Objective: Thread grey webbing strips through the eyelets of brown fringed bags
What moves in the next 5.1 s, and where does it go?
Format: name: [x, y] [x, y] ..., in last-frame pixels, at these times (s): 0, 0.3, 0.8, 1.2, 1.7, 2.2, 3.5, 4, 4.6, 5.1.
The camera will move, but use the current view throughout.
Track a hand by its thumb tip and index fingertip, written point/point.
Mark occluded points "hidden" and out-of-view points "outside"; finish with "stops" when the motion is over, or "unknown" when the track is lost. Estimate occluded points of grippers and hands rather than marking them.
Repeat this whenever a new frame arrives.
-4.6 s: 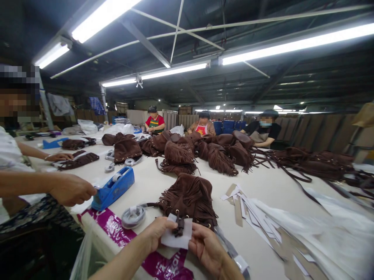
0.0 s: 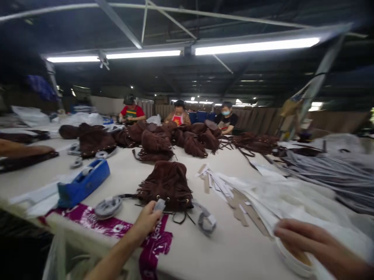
brown fringed bag: [167, 187] [166, 187] [165, 189] [166, 191] [165, 189] [166, 192] hidden [115, 137] stops
brown fringed bag: [156, 142] [156, 142] [156, 142] [156, 142] [156, 142] [156, 142] [156, 142] [156, 142] [153, 142] [159, 135]
small white wrapping sheet: [159, 207] [158, 211] [158, 212] [157, 217] [154, 217] [156, 228] hidden hidden hidden hidden
left hand: [163, 210]/[161, 211] [161, 216]/[160, 215] [160, 211]/[158, 215] [162, 210]/[161, 216] [161, 206]/[163, 211] [164, 227]/[160, 215] unknown
right hand: [237, 223]/[240, 231] [160, 215]/[161, 221] [162, 218]/[163, 225] [159, 226]/[161, 222] [158, 222]/[163, 221] [157, 207]/[159, 220] unknown

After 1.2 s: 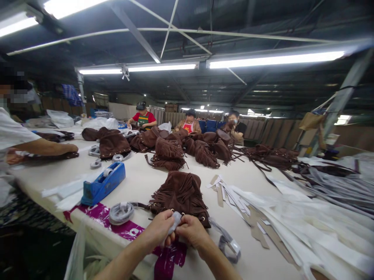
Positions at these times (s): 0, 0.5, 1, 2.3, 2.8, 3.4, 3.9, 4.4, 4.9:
brown fringed bag: [180, 198] [179, 196] [181, 198] hidden [133, 141] stops
brown fringed bag: [169, 149] [169, 149] [169, 149] [169, 149] [169, 149] [167, 148] [176, 142] [191, 192] [182, 190]
small white wrapping sheet: [174, 222] [172, 222] [174, 234] hidden hidden hidden hidden hidden hidden
left hand: [180, 216]/[178, 223] [179, 212]/[179, 217] [182, 234]/[177, 221] unknown
right hand: [177, 232]/[178, 229] [175, 228]/[180, 228] [174, 213]/[176, 226] unknown

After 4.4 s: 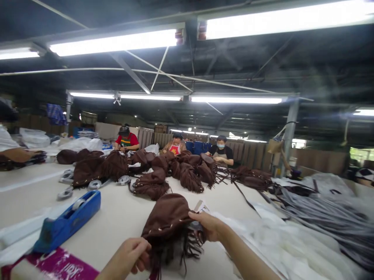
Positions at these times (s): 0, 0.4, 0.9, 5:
brown fringed bag: [169, 224] [161, 221] [158, 218] [171, 237]
grey sleeved webbing strap: [196, 226] [194, 219] [189, 209] outside
left hand: [151, 241]/[151, 253] [169, 234]/[178, 216] [170, 218]/[175, 222] [209, 249]/[217, 260]
right hand: [188, 211]/[191, 219] [187, 209]/[189, 210] [185, 216]/[186, 217] outside

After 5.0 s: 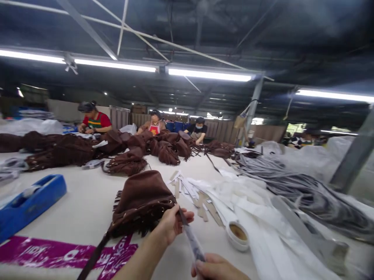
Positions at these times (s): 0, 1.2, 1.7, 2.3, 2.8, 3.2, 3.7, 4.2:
brown fringed bag: [142, 202] [137, 201] [127, 206] [125, 206] [125, 199] [115, 195] [108, 193] [101, 191]
grey sleeved webbing strap: [194, 245] [164, 228] [138, 257] [137, 261] [148, 258] [161, 239] [199, 248] [188, 229]
left hand: [177, 204]/[183, 210] [168, 220]/[168, 230] [146, 256]/[140, 265] [150, 229]/[154, 237] [153, 211]/[159, 211] [150, 197]/[155, 197] [146, 188]/[149, 191] [139, 188]/[144, 192]
right hand: [194, 261]/[192, 271] [175, 202]/[177, 212] [146, 215]/[150, 208] [151, 211]/[154, 213] [151, 238]/[143, 256] [168, 245]/[163, 263] unknown

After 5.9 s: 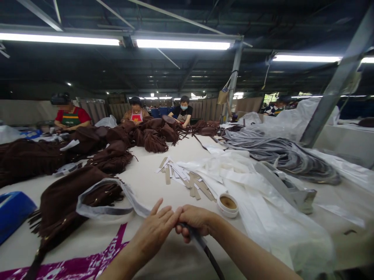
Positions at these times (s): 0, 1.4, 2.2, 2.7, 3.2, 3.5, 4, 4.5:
grey sleeved webbing strap: [133, 202] [131, 205] [130, 205] [130, 199] [127, 198] [126, 195] [127, 195] [129, 201]
left hand: [160, 222]/[176, 209] [177, 231]/[181, 234] [185, 222]/[188, 228] [179, 232]/[189, 239] [179, 233]/[186, 233] [178, 226]/[184, 227] [177, 221]/[179, 224] [176, 220]/[180, 226]
right hand: [173, 225]/[173, 226] [187, 212]/[185, 214] [194, 213]/[182, 204] [201, 236]/[188, 238] [189, 255]/[197, 255] [190, 256]/[198, 253] [188, 249]/[193, 245] [184, 228]/[184, 229]

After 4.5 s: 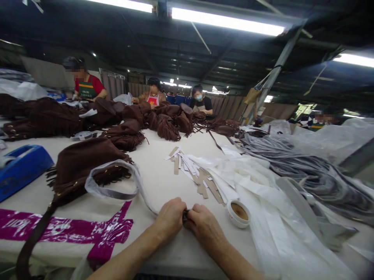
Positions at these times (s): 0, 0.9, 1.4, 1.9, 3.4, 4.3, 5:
grey sleeved webbing strap: [137, 180] [134, 179] [131, 178] [116, 207] [123, 211] [130, 207] [132, 207]
left hand: [181, 212]/[184, 219] [184, 210]/[188, 214] [177, 208]/[178, 214] [178, 212]/[184, 209] [183, 207]/[187, 207] [177, 204]/[183, 204] [168, 204]/[177, 196]
right hand: [187, 222]/[187, 223] [197, 216]/[191, 223] [185, 222]/[187, 222] [187, 210]/[185, 207] [193, 210]/[189, 207] [188, 203]/[185, 199] [182, 202]/[179, 202]

